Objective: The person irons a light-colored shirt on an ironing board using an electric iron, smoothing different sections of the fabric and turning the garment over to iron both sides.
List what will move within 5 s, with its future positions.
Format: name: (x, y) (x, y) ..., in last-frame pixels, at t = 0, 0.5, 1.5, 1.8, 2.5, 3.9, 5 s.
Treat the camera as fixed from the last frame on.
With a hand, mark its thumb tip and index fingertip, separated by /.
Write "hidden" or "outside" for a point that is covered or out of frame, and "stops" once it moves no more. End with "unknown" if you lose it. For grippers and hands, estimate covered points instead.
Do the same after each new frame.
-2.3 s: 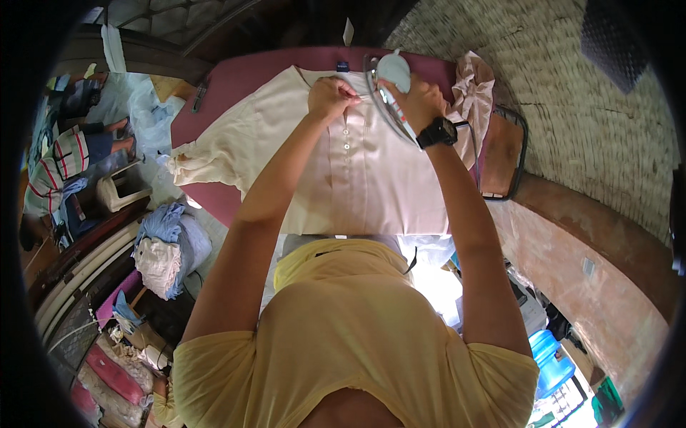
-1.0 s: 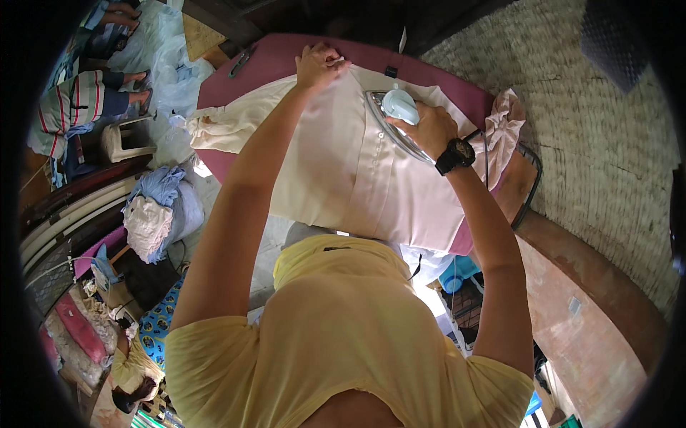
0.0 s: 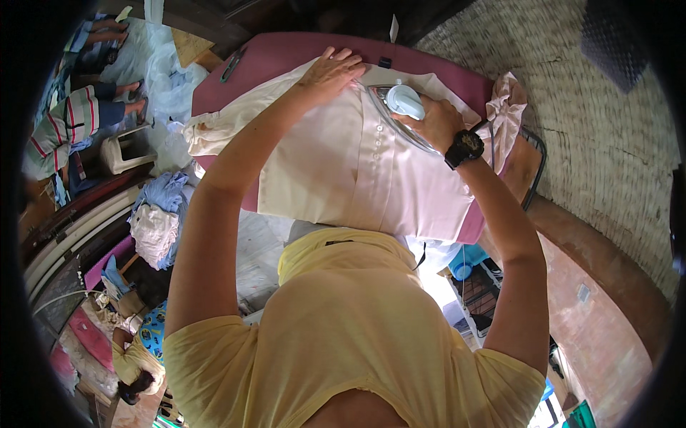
electric iron: (404, 113) (399, 112) (382, 97) (378, 95) (372, 89) (423, 99) (448, 151)
navy and white hang tag: (394, 28) (394, 28) (394, 28) (394, 28) (394, 28) (393, 19) (361, 125)
left hand: (346, 80)/(363, 69) (341, 73)/(344, 63) (342, 68)/(337, 59) (336, 56)/(335, 44) (338, 58)/(328, 51) (384, 36)/(369, 19) (413, 69)/(417, 63)
right hand: (396, 116)/(413, 103) (393, 118)/(407, 97) (376, 101)/(387, 83) (373, 100)/(388, 83) (365, 90)/(385, 83) (416, 102)/(437, 93) (442, 143)/(461, 152)

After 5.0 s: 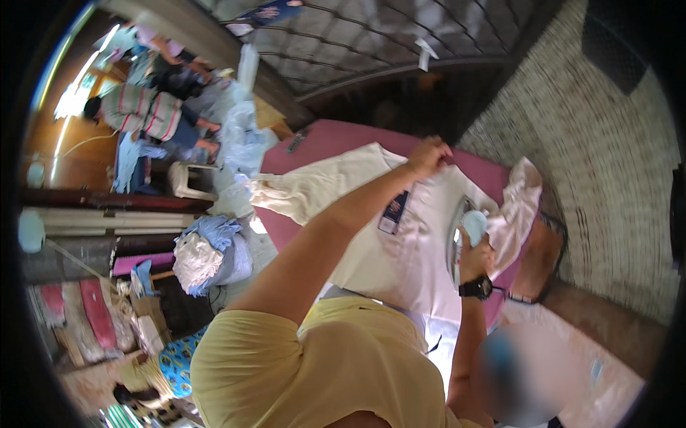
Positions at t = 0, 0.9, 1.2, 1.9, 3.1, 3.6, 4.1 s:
electric iron: (467, 238) (463, 219) (460, 208) (453, 180) (433, 160) (412, 151) (407, 148)
left hand: (445, 163)/(448, 157) (453, 167)/(455, 163) (447, 157)/(455, 157) (392, 147)/(392, 140) (380, 145)/(371, 143) (372, 139)/(371, 137) (365, 130)/(367, 134)
right hand: (461, 229)/(481, 239) (457, 214)/(473, 226) (452, 200)/(470, 213) (446, 181)/(461, 172) (429, 162)/(438, 146) (407, 154)/(417, 137) (403, 147)/(413, 132)

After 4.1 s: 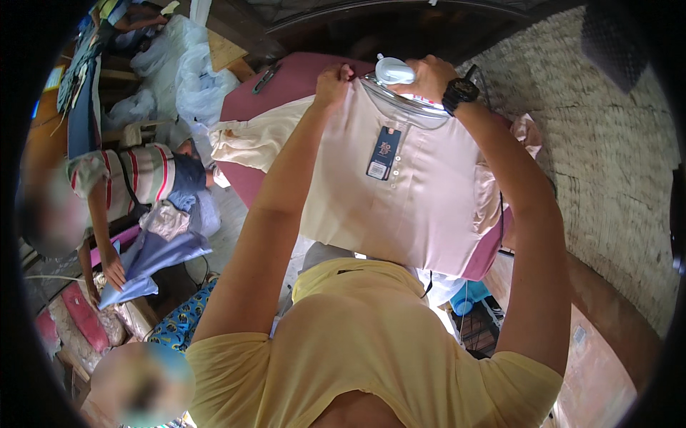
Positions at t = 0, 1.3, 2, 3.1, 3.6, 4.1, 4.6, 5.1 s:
electric iron: (401, 88) (440, 189) (446, 170) (439, 181) (471, 174) (456, 176) (386, 228) (335, 150)
cream buttoned shirt: (390, 188) (383, 187) (380, 188) (376, 186) (381, 187) (385, 192) (389, 181) (384, 179)
navy and white hang tag: (384, 153) (384, 153) (384, 153) (384, 153) (384, 153) (386, 151) (405, 149) (405, 149)
left hand: (346, 65)/(348, 70) (450, 122)/(448, 111) (454, 97)/(445, 100) (449, 117)/(446, 107) (456, 111)/(449, 101) (385, 154)/(372, 134) (366, 104)/(365, 99) (330, 94)/(320, 86)
right hand: (396, 87)/(408, 70) (437, 187)/(448, 195) (447, 156)/(455, 168) (440, 173)/(450, 185) (475, 163)/(483, 178) (454, 164)/(464, 170) (374, 223)/(389, 219) (327, 138)/(347, 147)

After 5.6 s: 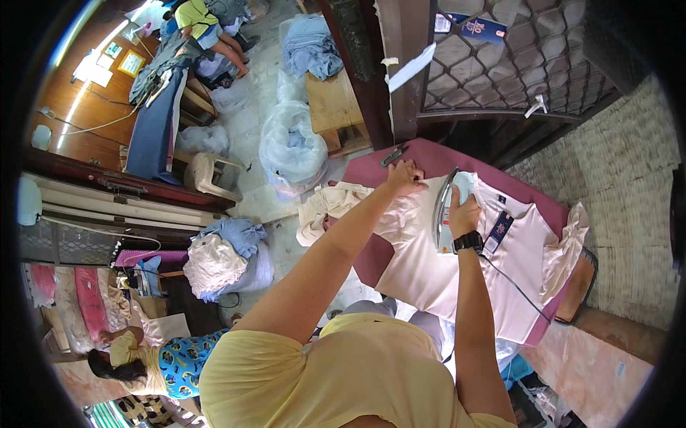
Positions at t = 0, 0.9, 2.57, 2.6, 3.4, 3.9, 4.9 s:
electric iron: (453, 205) (463, 210) (488, 301) (488, 310) (404, 287) (404, 291) (485, 312)
left hand: (427, 191)/(419, 183) (430, 191)/(423, 185) (378, 249)/(371, 244) (377, 261)/(369, 257) (350, 266)/(344, 263) (380, 232)/(382, 237) (465, 283)/(476, 267)
right hand: (453, 188)/(464, 200) (464, 191)/(472, 195) (484, 305)/(491, 303) (483, 314)/(491, 309) (382, 296)/(398, 286) (383, 299)/(402, 300) (486, 305)/(486, 307)

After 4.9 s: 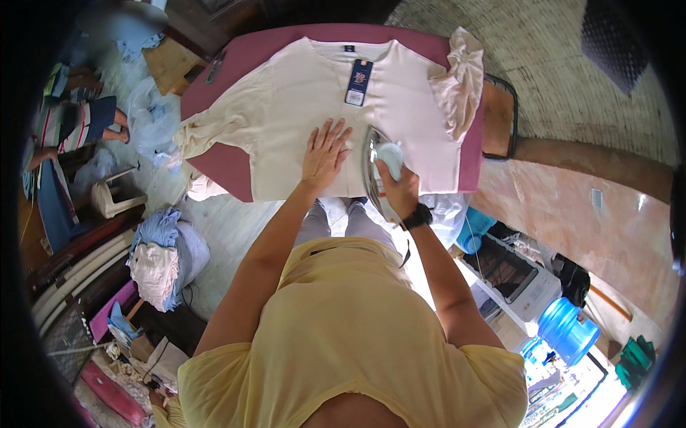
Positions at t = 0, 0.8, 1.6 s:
electric iron: (384, 171) (423, 139) (481, 173)
left hand: (349, 151)/(351, 128) (346, 139)/(347, 124) (337, 155)/(335, 137)
right hand: (378, 163)/(384, 166) (415, 137)/(426, 135) (500, 160)/(497, 160)

